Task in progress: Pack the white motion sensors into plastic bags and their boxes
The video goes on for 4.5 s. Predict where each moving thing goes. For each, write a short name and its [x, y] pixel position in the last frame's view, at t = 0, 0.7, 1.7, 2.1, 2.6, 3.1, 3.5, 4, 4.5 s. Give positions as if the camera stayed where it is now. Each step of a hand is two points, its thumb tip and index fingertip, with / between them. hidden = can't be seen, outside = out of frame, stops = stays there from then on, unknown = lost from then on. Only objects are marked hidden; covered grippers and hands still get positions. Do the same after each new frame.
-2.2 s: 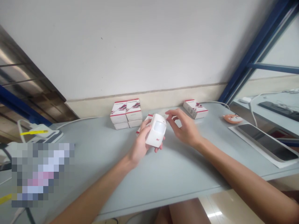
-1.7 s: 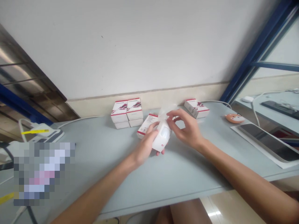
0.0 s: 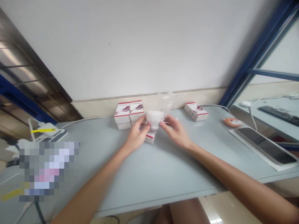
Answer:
white motion sensor: [155, 119] [154, 119] [156, 120] [148, 117] [148, 121] [147, 120] [153, 120] [157, 120] [155, 122]
clear plastic bag: [161, 109] [155, 113] [157, 116] [147, 117] [149, 119] [152, 121] [156, 120] stops
left hand: [151, 122]/[151, 114] [150, 122]/[151, 113] [158, 128]/[154, 122] [149, 118]/[150, 118] [151, 120]/[153, 117] [151, 120]/[151, 117] [155, 123]/[149, 108] [159, 130]/[145, 112] [156, 127]/[149, 119]
right hand: [160, 123]/[158, 120] [159, 127]/[158, 121] [159, 130]/[156, 126] [160, 130]/[158, 119] [160, 128]/[159, 125] [168, 121]/[160, 120] [166, 122]/[168, 124] [169, 124]/[171, 123] [169, 120]/[173, 124]

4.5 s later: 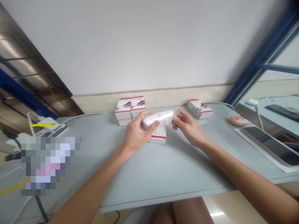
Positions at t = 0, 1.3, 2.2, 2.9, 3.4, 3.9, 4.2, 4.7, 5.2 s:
white motion sensor: [158, 118] [160, 118] [160, 122] [162, 115] [164, 116] [159, 129] [158, 126] [161, 120] [171, 107]
clear plastic bag: [160, 118] [161, 118] [161, 122] [162, 115] [164, 116] [159, 129] [158, 126] [161, 120] [171, 104]
red and white box: [158, 134] [158, 134] [158, 134] [158, 134] [158, 134] [158, 134] [158, 134] [158, 134] [164, 128]
left hand: [159, 123]/[152, 115] [162, 122]/[158, 119] [157, 118]/[152, 130] [150, 117]/[156, 113] [160, 120]/[151, 118] [151, 114]/[149, 128] [152, 113]/[154, 123] [153, 114]/[156, 121] [167, 133]/[160, 115]
right hand: [172, 116]/[177, 121] [171, 118]/[175, 123] [173, 116]/[175, 122] [176, 111]/[177, 119] [176, 111]/[179, 117] [167, 140]/[164, 117] [162, 146]/[158, 116] [166, 133]/[160, 112] [170, 121]/[169, 105]

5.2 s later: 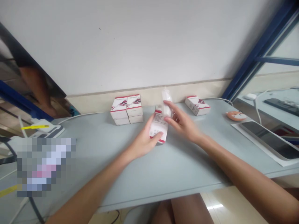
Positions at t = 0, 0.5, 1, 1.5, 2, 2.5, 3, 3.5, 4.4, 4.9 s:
white motion sensor: [167, 105] [173, 101] [168, 102] [168, 102] [168, 103] [168, 103] [166, 105] [162, 109] [153, 117] [151, 118]
clear plastic bag: [166, 101] [173, 98] [168, 100] [168, 100] [168, 100] [168, 102] [166, 103] [162, 108] [153, 116] [151, 118]
red and white box: [159, 126] [159, 123] [160, 125] [159, 123] [158, 123] [157, 123] [156, 122] [156, 122] [150, 125] [149, 126]
small white mounting bracket: hidden hidden hidden hidden hidden hidden hidden hidden [172, 117] [174, 110]
left hand: [163, 132]/[156, 113] [153, 132]/[163, 116] [155, 133]/[160, 115] [161, 131]/[154, 111] [159, 129]/[153, 111] [158, 128]/[152, 111] [158, 128]/[151, 111] [158, 127]/[146, 109] [154, 129]/[145, 108] [154, 130]/[142, 109]
right hand: [166, 119]/[165, 102] [172, 112]/[171, 98] [173, 115]/[167, 101] [172, 116]/[166, 103] [172, 117]/[165, 104] [170, 118]/[160, 110] [170, 114]/[172, 99] [174, 113]/[170, 108] [175, 114]/[180, 116] [173, 114]/[173, 112]

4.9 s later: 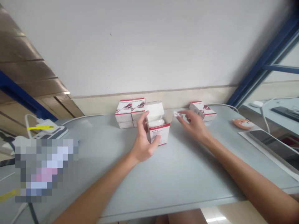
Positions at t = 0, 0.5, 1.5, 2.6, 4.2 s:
small white mounting bracket: [179, 115] [152, 121] hidden [157, 122] hidden
left hand: [159, 135]/[149, 113] [161, 135]/[147, 115] [160, 137]/[147, 114] [160, 138]/[152, 113] [157, 133]/[154, 119]
right hand: [178, 118]/[178, 116] [159, 118]/[153, 118] [155, 116]/[150, 114] [163, 118]/[167, 123] [159, 128]/[156, 122]

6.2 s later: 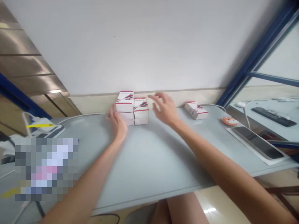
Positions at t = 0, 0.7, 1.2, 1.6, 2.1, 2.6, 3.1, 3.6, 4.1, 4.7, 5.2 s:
red and white box: [196, 110] [175, 107] [167, 122] [169, 124] [169, 136] [166, 132] [164, 127] [163, 127] [158, 124] [158, 122] [158, 121]
small white mounting bracket: hidden hidden hidden hidden hidden hidden [161, 125] [159, 119] [165, 119] [173, 120] [173, 122]
left hand: [117, 110]/[117, 105] [163, 132]/[154, 117] [167, 133]/[155, 114] [164, 137]/[159, 115] [168, 143]/[175, 134] [169, 139]/[166, 128] [163, 131]/[163, 121] [163, 131]/[151, 120] [158, 128]/[160, 121] [157, 127]/[157, 118] [158, 128]/[159, 118]
right hand: [156, 103]/[149, 96] [179, 105]/[176, 101] [175, 110]/[169, 108] [183, 104]/[176, 116] [164, 118]/[165, 124] [167, 130]/[161, 123] [166, 125]/[166, 120] [171, 116]/[169, 114] [169, 119]/[169, 119] [175, 117]/[172, 116] [170, 123]/[164, 123]

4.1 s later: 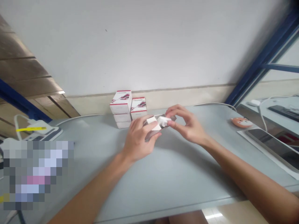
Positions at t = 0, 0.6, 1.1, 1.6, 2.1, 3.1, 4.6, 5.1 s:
red and white box: [154, 128] [154, 125] [155, 125] [155, 124] [155, 125] [156, 127] [160, 126] [160, 127]
small white mounting bracket: [163, 121] [174, 121] [173, 125] [173, 125] [173, 125] [173, 125] [173, 125] hidden
left hand: [156, 132]/[156, 125] [155, 131]/[153, 121] [156, 131]/[156, 121] [156, 130]/[154, 119] [158, 131]/[156, 120] [159, 132]/[160, 123] [161, 134]/[166, 126] [160, 133]/[165, 126]
right hand: [168, 122]/[168, 122] [177, 118]/[173, 117] [170, 126]/[163, 126] [169, 123]/[167, 122] [169, 121]/[172, 122] [173, 122]/[167, 123] [171, 119]/[169, 121] [166, 122]/[166, 123]

